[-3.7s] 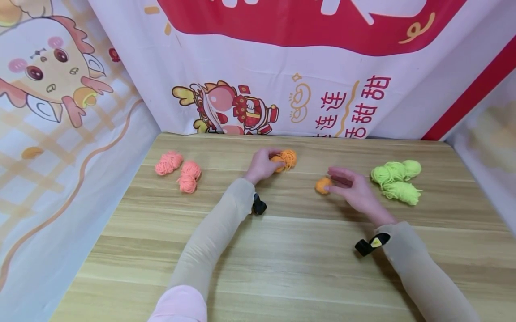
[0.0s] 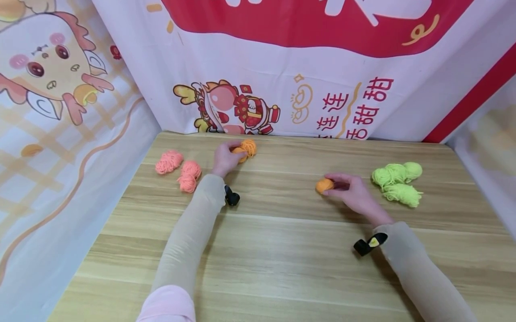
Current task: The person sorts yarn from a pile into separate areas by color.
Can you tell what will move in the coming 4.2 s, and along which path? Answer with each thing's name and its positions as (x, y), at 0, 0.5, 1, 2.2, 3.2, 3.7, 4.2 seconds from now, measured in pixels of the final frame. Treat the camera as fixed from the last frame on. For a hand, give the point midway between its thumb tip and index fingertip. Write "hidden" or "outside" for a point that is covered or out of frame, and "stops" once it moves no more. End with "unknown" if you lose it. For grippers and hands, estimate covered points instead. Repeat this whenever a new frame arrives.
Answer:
small orange yarn ball: (324, 186) (325, 187) (324, 185) (299, 176) (279, 178) (269, 176) (262, 173)
right hand: (319, 184) (318, 186) (317, 185) (292, 175) (273, 177) (264, 176) (257, 172)

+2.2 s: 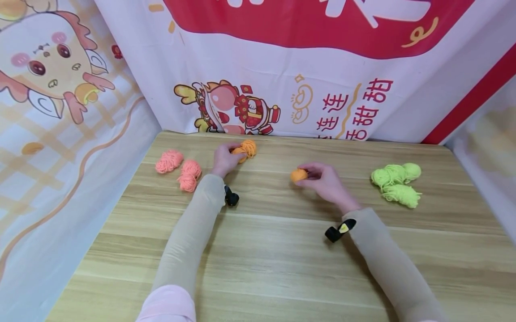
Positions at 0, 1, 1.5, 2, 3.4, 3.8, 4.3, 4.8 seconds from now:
small orange yarn ball: (299, 176) (279, 178) (269, 176) (262, 173) (254, 160) stops
right hand: (292, 175) (273, 177) (264, 176) (257, 172) (249, 159) stops

